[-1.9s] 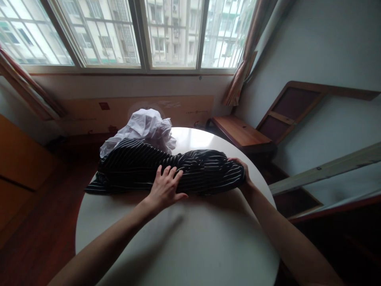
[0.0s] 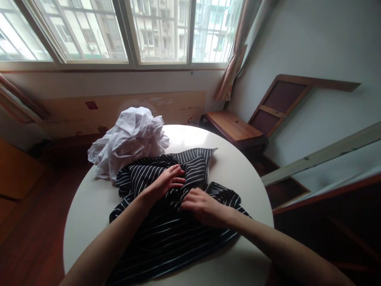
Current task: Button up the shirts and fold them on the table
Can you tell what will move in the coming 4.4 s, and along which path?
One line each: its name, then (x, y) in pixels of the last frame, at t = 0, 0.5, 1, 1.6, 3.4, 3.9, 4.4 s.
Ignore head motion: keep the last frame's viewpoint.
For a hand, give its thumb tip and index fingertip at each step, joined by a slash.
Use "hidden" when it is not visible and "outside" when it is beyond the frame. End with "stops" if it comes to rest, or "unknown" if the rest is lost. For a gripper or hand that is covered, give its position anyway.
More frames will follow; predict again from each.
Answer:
black shirt with white stripes: (177, 214) (180, 217) (171, 215) (175, 212) (168, 178) (172, 196) (182, 166)
left hand: (181, 170)/(183, 167) (169, 177)/(172, 178) (146, 146)/(145, 144) (165, 187)/(159, 182) unknown
right hand: (194, 208)/(183, 211) (218, 170)/(206, 160) (191, 173)/(188, 175) (217, 156)/(216, 148) (201, 180)/(199, 156) unknown

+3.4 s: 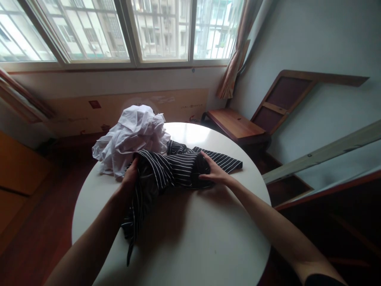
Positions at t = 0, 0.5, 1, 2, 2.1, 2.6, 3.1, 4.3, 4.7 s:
black shirt with white stripes: (170, 173) (173, 191) (183, 162) (166, 175) (161, 200) (176, 203) (180, 200) (178, 190) (186, 192)

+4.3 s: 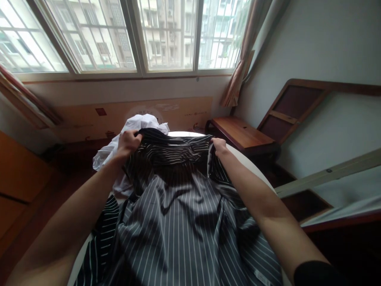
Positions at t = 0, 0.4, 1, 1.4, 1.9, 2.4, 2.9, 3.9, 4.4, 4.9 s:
black shirt with white stripes: (182, 211) (190, 214) (188, 224) (189, 233) (192, 231) (194, 224) (192, 224) (189, 227) stops
left hand: (143, 136)/(141, 139) (182, 119)/(183, 122) (141, 200)/(137, 191) (126, 190)/(125, 189) (181, 285)/(191, 235) (182, 217)/(184, 200) (146, 155)/(148, 155) (166, 169)/(171, 172) (171, 159)/(171, 161) (166, 160)/(166, 157)

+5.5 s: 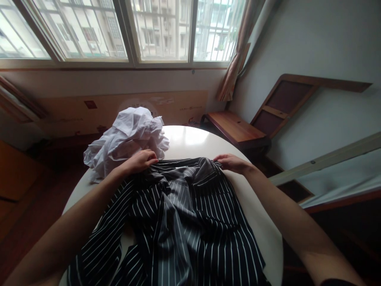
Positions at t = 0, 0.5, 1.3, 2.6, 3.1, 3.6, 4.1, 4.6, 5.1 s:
black shirt with white stripes: (182, 221) (181, 221) (180, 217) (181, 215) (180, 218) (183, 219) (183, 215) (184, 210) (184, 211)
left hand: (158, 162)/(155, 164) (147, 163)/(147, 163) (145, 153)/(145, 150) (163, 143)/(163, 141) (164, 167)/(169, 157) (185, 207)/(178, 212) (169, 160)/(163, 159) (167, 133)/(165, 138) (180, 159)/(176, 156)
right hand: (216, 164)/(214, 165) (210, 166)/(211, 166) (220, 157)/(220, 155) (195, 146)/(200, 144) (200, 165)/(198, 154) (195, 208)/(195, 209) (194, 150)/(199, 153) (198, 140)/(198, 141) (198, 147)/(197, 145)

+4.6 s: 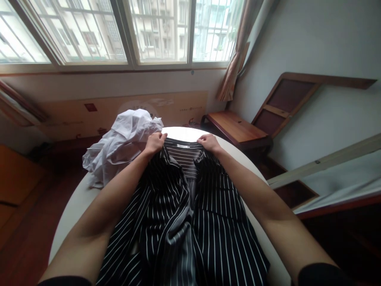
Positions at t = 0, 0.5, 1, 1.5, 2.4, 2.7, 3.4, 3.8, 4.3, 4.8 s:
left hand: (166, 134)/(164, 140) (180, 161)/(176, 158) (173, 156)/(175, 158) (167, 157)/(171, 147) (175, 157)/(178, 157) (180, 158)/(181, 158) (180, 158)/(180, 158) (181, 156)/(181, 157) stops
right hand: (198, 141)/(198, 142) (198, 148)/(197, 146) (192, 156)/(192, 157) (191, 162)/(191, 160) (187, 161)/(186, 159) (185, 157)/(190, 157) (191, 156)/(190, 156) (187, 152)/(186, 152) (184, 157)/(182, 156) (185, 156)/(184, 155)

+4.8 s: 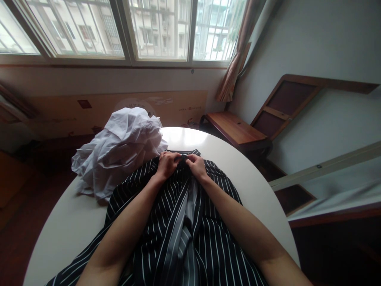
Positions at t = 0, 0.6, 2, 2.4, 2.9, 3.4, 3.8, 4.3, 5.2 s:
left hand: (180, 159)/(182, 157) (178, 159)/(181, 158) (183, 159)/(180, 162) (182, 157)/(183, 158) (179, 160)/(179, 158) (170, 155)/(169, 152) (171, 143)/(173, 140) (183, 193)/(178, 192) (177, 157)/(179, 152)
right hand: (185, 160)/(184, 158) (185, 160)/(182, 158) (187, 160)/(185, 159) (187, 159)/(184, 160) (187, 155)/(187, 156) (200, 152)/(200, 152) (199, 142)/(202, 138) (199, 185)/(204, 187) (196, 152)/(200, 147)

